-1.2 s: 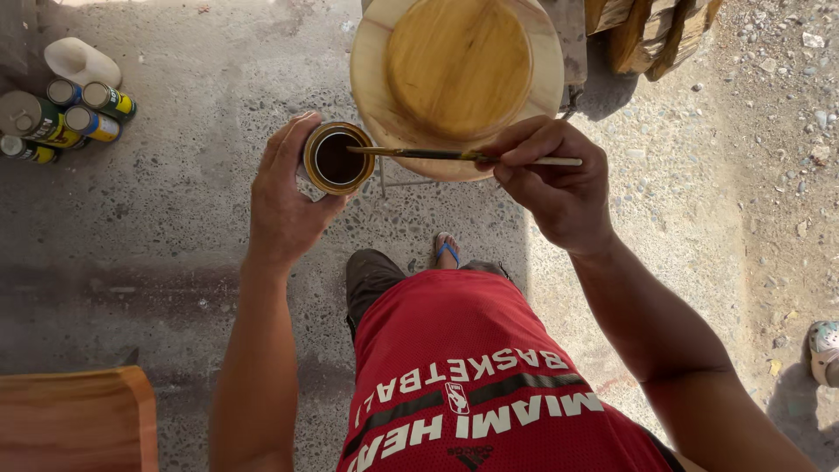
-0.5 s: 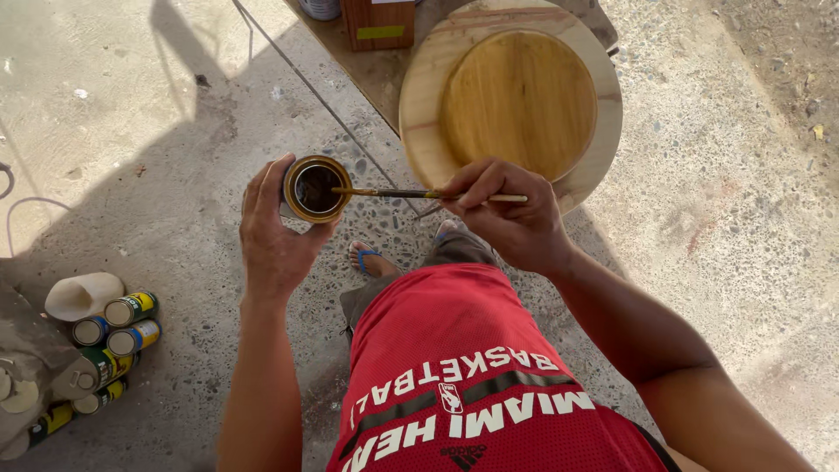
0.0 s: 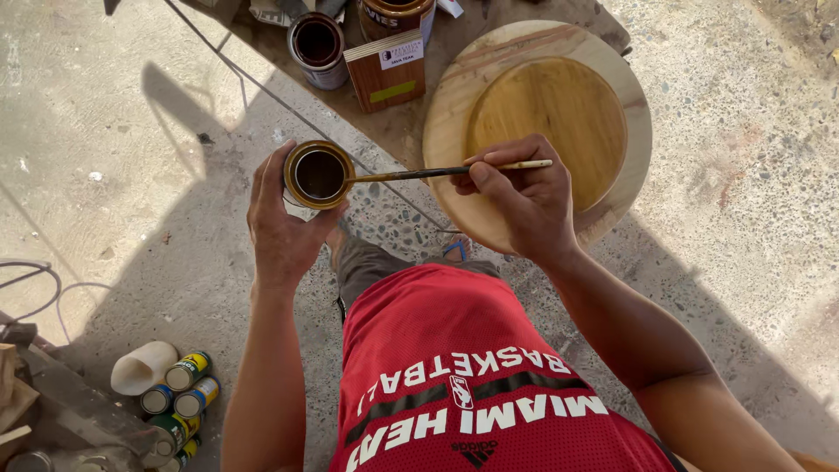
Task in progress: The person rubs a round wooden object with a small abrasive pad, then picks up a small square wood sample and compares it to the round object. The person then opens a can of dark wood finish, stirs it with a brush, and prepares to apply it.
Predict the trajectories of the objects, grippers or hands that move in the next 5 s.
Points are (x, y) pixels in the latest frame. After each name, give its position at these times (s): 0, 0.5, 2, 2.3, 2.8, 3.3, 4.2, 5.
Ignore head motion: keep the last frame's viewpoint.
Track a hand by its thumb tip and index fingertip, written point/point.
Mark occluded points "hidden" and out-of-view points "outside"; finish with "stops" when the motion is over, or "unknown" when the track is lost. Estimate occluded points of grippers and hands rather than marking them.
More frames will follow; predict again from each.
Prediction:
small gold-rimmed can of dark wood finish: (319, 174) (258, 120) (262, 101) (270, 95) (275, 89) (272, 93) (232, 120) (275, 166)
thin paintbrush: (448, 172) (342, 54) (343, 70) (367, 85) (367, 94) (335, 112) (230, 126) hidden
left hand: (344, 200)/(290, 143) (273, 148)/(241, 80) (273, 138)/(250, 62) (278, 133)/(257, 57) (280, 126)/(261, 51) (282, 128)/(261, 56) (247, 154)/(229, 85) (275, 193)/(283, 132)
right hand: (484, 168)/(494, 158) (348, 53)/(360, 52) (343, 65)/(353, 67) (379, 82)/(388, 89) (386, 95)/(394, 102) (355, 120)/(366, 125) (225, 161)/(211, 136) (264, 198)/(265, 188)

